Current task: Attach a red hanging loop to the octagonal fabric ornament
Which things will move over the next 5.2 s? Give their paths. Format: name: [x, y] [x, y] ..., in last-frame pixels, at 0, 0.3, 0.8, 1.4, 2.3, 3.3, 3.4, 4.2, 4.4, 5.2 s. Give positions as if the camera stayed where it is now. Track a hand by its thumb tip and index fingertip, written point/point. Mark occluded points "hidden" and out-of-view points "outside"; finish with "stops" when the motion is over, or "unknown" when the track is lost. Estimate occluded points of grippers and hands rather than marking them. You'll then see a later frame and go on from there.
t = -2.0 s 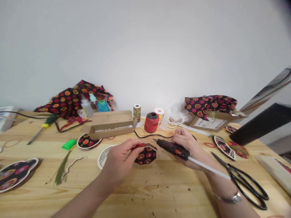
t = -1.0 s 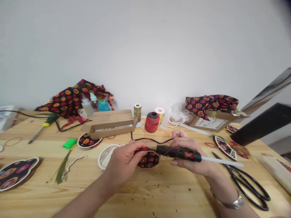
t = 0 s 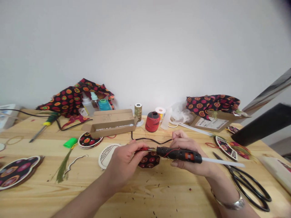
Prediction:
octagonal fabric ornament: [148, 159] [148, 158] [148, 159] [148, 158] [137, 143] [146, 155] [146, 155] [148, 156] [148, 155] [151, 152]
black hot glue gun: [179, 154] [181, 153] [179, 154] [180, 155] [166, 158] [186, 146] stops
red cord loop: [143, 148] [143, 148] [143, 149] [143, 148] hidden [141, 144] [142, 144] [143, 145] [144, 144] [146, 141]
left hand: [144, 150]/[150, 151] [144, 150]/[149, 150] [144, 151]/[149, 151] [144, 151]/[149, 152] [133, 136]/[134, 135] [142, 147]/[147, 145] [142, 147]/[147, 145] [142, 148]/[146, 142] [143, 148]/[145, 139] [142, 143]/[147, 142]
right hand: [172, 167]/[172, 158] [174, 163]/[172, 155] [171, 165]/[171, 157] [171, 164]/[173, 158] [171, 159]/[167, 157] [149, 148]/[147, 142] [149, 149]/[147, 143] [151, 147]/[150, 149] [154, 145]/[152, 149] [158, 142]/[156, 143]

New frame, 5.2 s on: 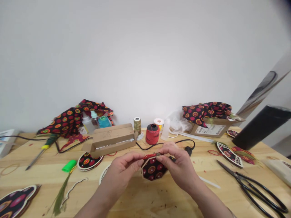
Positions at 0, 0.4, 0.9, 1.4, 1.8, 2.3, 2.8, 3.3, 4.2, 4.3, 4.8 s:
octagonal fabric ornament: [154, 168] [153, 173] [151, 179] [151, 181] [151, 181] [150, 182] [150, 181] stops
red cord loop: [147, 157] [145, 158] [140, 162] [139, 161] [141, 158] [140, 157] [138, 157] [137, 159] [137, 158] [137, 158] [138, 160]
left hand: [144, 160]/[149, 158] [142, 158]/[144, 157] [134, 154]/[145, 154] [143, 162]/[146, 155] [143, 158]/[144, 163] [147, 163]/[148, 159] [146, 161]/[148, 163] [146, 163]/[146, 162] [145, 161]/[147, 163] [146, 162]/[147, 166] [145, 163]/[147, 166]
right hand: [159, 156]/[157, 158] [156, 161]/[154, 164] [153, 166]/[151, 169] stops

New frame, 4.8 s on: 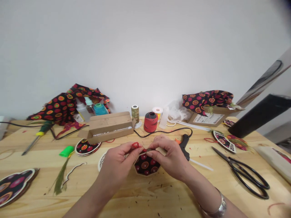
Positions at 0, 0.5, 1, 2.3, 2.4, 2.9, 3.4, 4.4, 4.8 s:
red cord loop: [135, 146] [133, 151] [131, 155] [140, 141] [140, 141] [139, 142] [139, 142] [140, 144] [140, 145]
left hand: [142, 148]/[144, 151] [143, 151]/[145, 151] [143, 155]/[146, 157] [148, 152]/[150, 144] [148, 152]/[150, 143] [147, 152]/[150, 150] [148, 153]/[150, 144] [146, 150]/[149, 145] [147, 152]/[150, 146]
right hand: [148, 152]/[148, 153] [148, 153]/[147, 154] [147, 157]/[145, 159] [150, 147]/[151, 149] [150, 147]/[151, 149] [151, 148]/[151, 149] [150, 148]/[150, 148] [159, 148]/[152, 141] [155, 153]/[148, 146]

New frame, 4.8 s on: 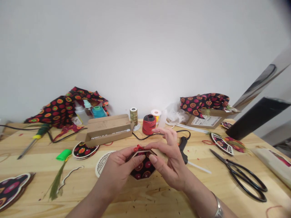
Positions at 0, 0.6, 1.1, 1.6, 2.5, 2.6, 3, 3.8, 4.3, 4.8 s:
octagonal fabric ornament: [143, 165] [143, 165] [145, 170] [145, 170] [145, 172] stops
red cord loop: [138, 148] [138, 151] [151, 153] [150, 145] [150, 147] [150, 148] [150, 151] [151, 157] [150, 156] [149, 156]
left hand: [145, 155]/[148, 149] [145, 156]/[148, 151] [150, 160]/[154, 152] [149, 160]/[152, 150] [150, 163]/[156, 153] [151, 166]/[157, 155] [151, 166]/[156, 152] [151, 165]/[154, 155] [151, 165]/[154, 166] [151, 166]/[156, 159]
right hand: [152, 156]/[146, 149] [152, 161]/[147, 149] [152, 151]/[150, 154] [155, 139]/[155, 140] [158, 151]/[141, 148] [156, 153]/[140, 153] [155, 154]/[144, 160] [153, 155]/[148, 159] stops

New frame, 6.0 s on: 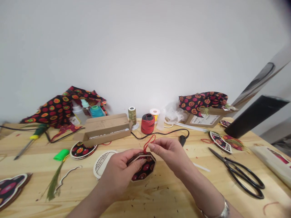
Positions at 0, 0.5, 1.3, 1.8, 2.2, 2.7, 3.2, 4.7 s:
red cord loop: [149, 142] [154, 144] [151, 143] [149, 143] [144, 139] [145, 140] [145, 141] [148, 140]
left hand: [145, 158]/[149, 153] [148, 160]/[153, 155] [148, 160]/[153, 153] [147, 160]/[151, 155] [143, 155]/[147, 150] [143, 156]/[147, 147] [144, 156]/[148, 146] [144, 157]/[148, 150]
right hand: [148, 145]/[148, 150] [146, 148]/[151, 152] [146, 149]/[150, 154] [150, 156]/[150, 155] [161, 148]/[152, 150] [158, 150]/[146, 152] stops

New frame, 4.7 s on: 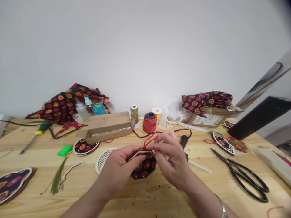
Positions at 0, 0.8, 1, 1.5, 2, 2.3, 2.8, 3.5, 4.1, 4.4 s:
red cord loop: [150, 139] [150, 139] [149, 139] [149, 140] [149, 139] [150, 140] [152, 140] [151, 139] [153, 144] [154, 145]
left hand: [146, 155]/[150, 149] [147, 155]/[151, 147] [146, 155]/[151, 149] [146, 156]/[150, 149] [146, 155]/[150, 150] [148, 155]/[149, 149] [149, 155]/[145, 148] [148, 154]/[146, 143] [149, 159]/[152, 151] [149, 160]/[153, 153]
right hand: [159, 150]/[146, 151] [158, 150]/[147, 151] [160, 150]/[148, 151] [158, 150]/[145, 151] [160, 144]/[152, 141] [148, 151]/[148, 149] [147, 152]/[148, 155] [147, 151]/[148, 154] [156, 138]/[156, 144] [157, 138]/[156, 143]

